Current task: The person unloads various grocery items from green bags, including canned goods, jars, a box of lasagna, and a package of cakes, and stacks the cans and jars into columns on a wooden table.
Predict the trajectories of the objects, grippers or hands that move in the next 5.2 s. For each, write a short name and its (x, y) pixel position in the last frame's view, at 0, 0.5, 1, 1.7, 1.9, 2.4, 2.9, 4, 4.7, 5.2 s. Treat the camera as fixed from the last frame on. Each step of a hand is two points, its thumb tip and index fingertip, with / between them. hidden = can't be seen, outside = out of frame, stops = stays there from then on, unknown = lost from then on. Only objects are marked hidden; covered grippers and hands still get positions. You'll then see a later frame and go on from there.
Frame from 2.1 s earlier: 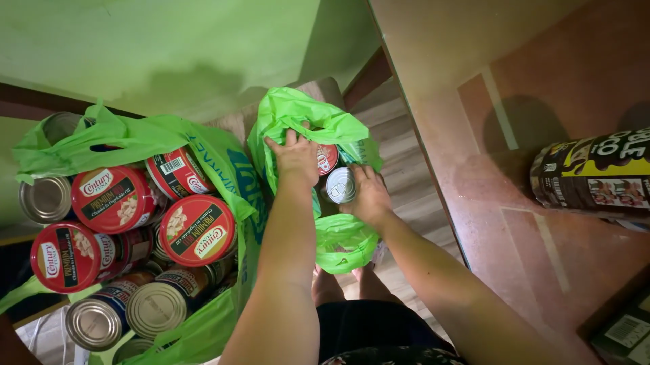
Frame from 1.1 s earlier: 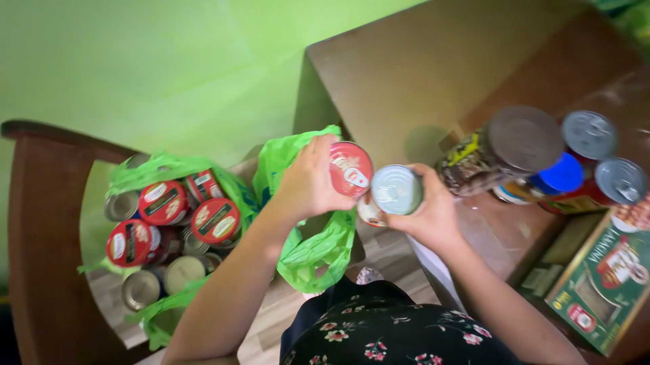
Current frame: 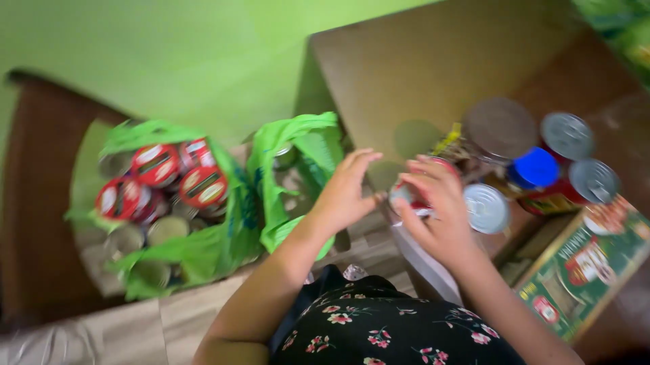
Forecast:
large green can: (283, 155) (283, 155) (283, 155) (283, 155) (283, 155) (286, 170) (276, 153) (177, 286) outside outside
left hand: (382, 197)/(378, 154) (281, 196)/(269, 167) (275, 191)/(268, 168) (277, 178)/(250, 157) (261, 167)/(249, 156) (263, 180)/(255, 170) (273, 162)/(254, 146) (193, 334)/(121, 313) outside outside
right hand: (400, 204)/(406, 175) (294, 177)/(277, 144) (299, 184)/(271, 157) (302, 180)/(282, 166) (300, 162)/(291, 153) (312, 168)/(301, 154) (280, 171)/(285, 141) (212, 305)/(188, 243) outside outside

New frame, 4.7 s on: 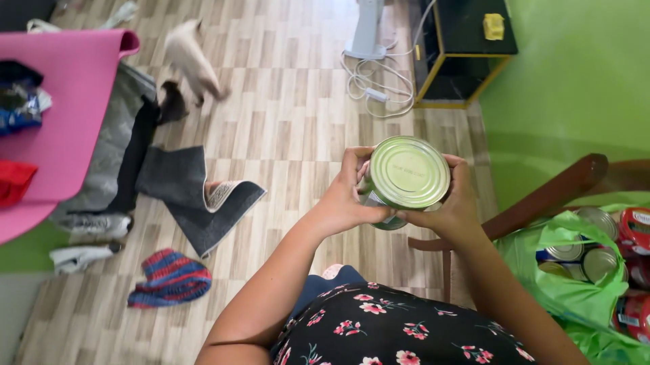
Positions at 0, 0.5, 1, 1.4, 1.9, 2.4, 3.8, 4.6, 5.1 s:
large green can: (406, 177) (416, 184) (488, 219) (537, 287) outside outside outside stops
green plastic grocery bag: (604, 345) (604, 345) (604, 345) (604, 345) (604, 345) (604, 345) (604, 345) (588, 362) (610, 340)
left hand: (393, 212)/(375, 151) (402, 216)/(387, 156) (479, 242)/(486, 180) (549, 309)/(583, 252) outside outside outside (543, 343)/(534, 318) (529, 316)/(547, 295)
right hand: (400, 212)/(437, 158) (410, 220)/(447, 163) (476, 248)/(544, 214) (533, 314)/(623, 311) outside outside outside outside outside

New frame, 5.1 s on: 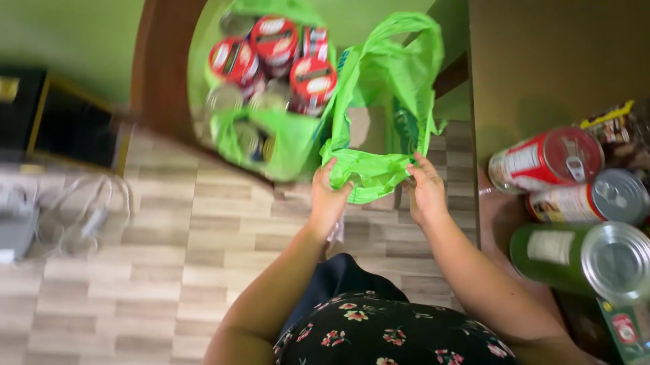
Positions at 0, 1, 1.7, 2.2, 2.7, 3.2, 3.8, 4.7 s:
red Jolly can with red lid: (545, 162) (545, 162) (545, 162) (545, 162) (545, 162) (545, 162) (583, 210) (509, 103)
large green can: (581, 260) (581, 260) (581, 260) (581, 260) (581, 260) (581, 260) (638, 326) (563, 194)
green plastic grocery bag: (384, 112) (214, 255) (182, 254) (197, 276) (197, 276) hidden hidden hidden
left hand: (349, 184)/(335, 159) (196, 331)/(161, 323) (190, 325)/(164, 325) (203, 287)/(195, 282) (433, 241)/(434, 232) (602, 310)/(613, 274) outside (597, 145)/(565, 86)
right hand: (411, 169)/(415, 155) (223, 275)/(228, 250) (212, 270)/(216, 244) (263, 237)/(260, 233) (515, 256)/(515, 248) outside outside (586, 223)/outside

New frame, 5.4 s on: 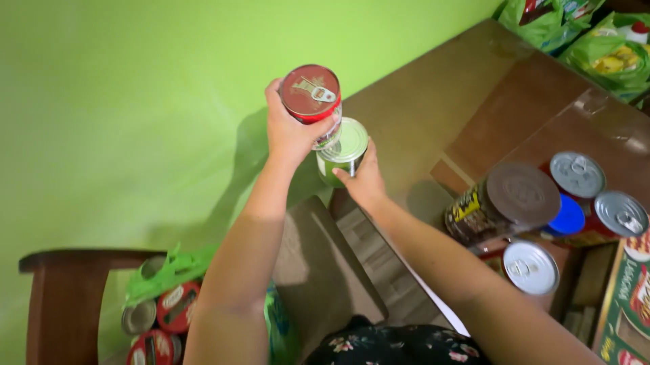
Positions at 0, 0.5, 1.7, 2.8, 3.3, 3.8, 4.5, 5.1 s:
red Jolly can with red lid: (312, 103) (318, 91) (323, 79) (330, 71) (324, 72) stops
large green can: (341, 152) (328, 145) (331, 131) (341, 129) (331, 121) (324, 135) stops
red Jolly water chestnut can with silver lid: (572, 177) (572, 177) (572, 177) (572, 177) (572, 177) (572, 177) (546, 185) (552, 138)
left hand: (335, 118)/(283, 81) (336, 99)/(294, 64) (340, 96)/(305, 54) (341, 119)/(316, 88) (342, 129)/(308, 113) (534, 188)/(536, 174) (553, 193)/(551, 175) (478, 164)/(475, 144)
right hand: (335, 170)/(371, 136) (314, 154)/(352, 127) (306, 143)/(352, 121) (318, 141)/(359, 119) (347, 141)/(366, 116) (576, 186)/(572, 180) (539, 202)/(590, 182) (547, 148)/(617, 108)

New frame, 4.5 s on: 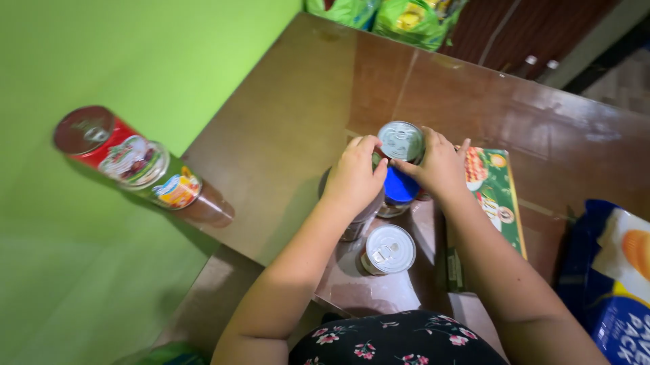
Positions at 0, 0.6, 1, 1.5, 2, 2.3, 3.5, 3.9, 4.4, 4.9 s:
red Jolly can with red lid: (110, 148) (110, 148) (110, 148) (110, 163) (111, 167) (127, 161) (116, 167) (118, 163) (131, 161) (136, 153)
red Jolly water chestnut can with silver lid: (400, 145) (372, 110) (188, 78) (77, 93) (92, 94) (99, 89) (76, 97) (70, 91) stops
left hand: (384, 161)/(378, 146) (314, 162)/(305, 144) (156, 150)/(119, 137) (124, 147)/(62, 133) (138, 155)/(72, 143) (160, 167)/(110, 147) (163, 165)/(114, 150) (156, 161)/(108, 145) (170, 163)/(113, 152) (290, 202)/(276, 184)
right hand: (395, 165)/(426, 131) (367, 122)/(399, 68) (177, 84)/outside (50, 103)/(27, 6) (115, 148)/(119, 88) (143, 160)/(150, 114) (123, 142)/(117, 93) (156, 163)/(160, 118) (175, 160)/(179, 127) (278, 207)/(272, 188)

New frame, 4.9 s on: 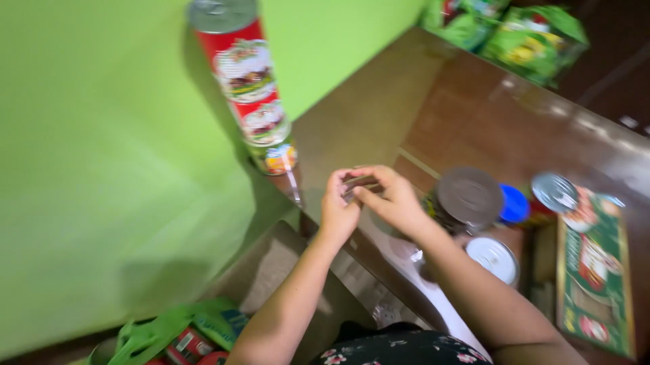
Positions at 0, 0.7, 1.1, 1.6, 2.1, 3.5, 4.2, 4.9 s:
small white-labeled can with silver pull-tab lid: (490, 262) (490, 262) (490, 262) (490, 262) (490, 262) (490, 262) (462, 235) (360, 201)
Double Choco jar with brown lid: (462, 203) (412, 182) (386, 175) (386, 163) (340, 130) (287, 103) stops
small jar with blue lid: (511, 206) (511, 206) (511, 206) (511, 206) (511, 206) (511, 206) (472, 187) (422, 184)
left hand: (365, 191)/(355, 171) (419, 210)/(376, 169) (396, 217)/(363, 188) (370, 200)/(357, 169) (284, 171)/(260, 164) (346, 190)/(327, 168) (458, 268)/(450, 218) (372, 209)/(346, 178)
right hand: (359, 191)/(356, 173) (423, 197)/(444, 161) (402, 191)/(429, 163) (377, 188)/(411, 164) (332, 159)/(365, 128) (363, 143)/(361, 131) (456, 205)/(476, 169) (411, 194)/(430, 163)

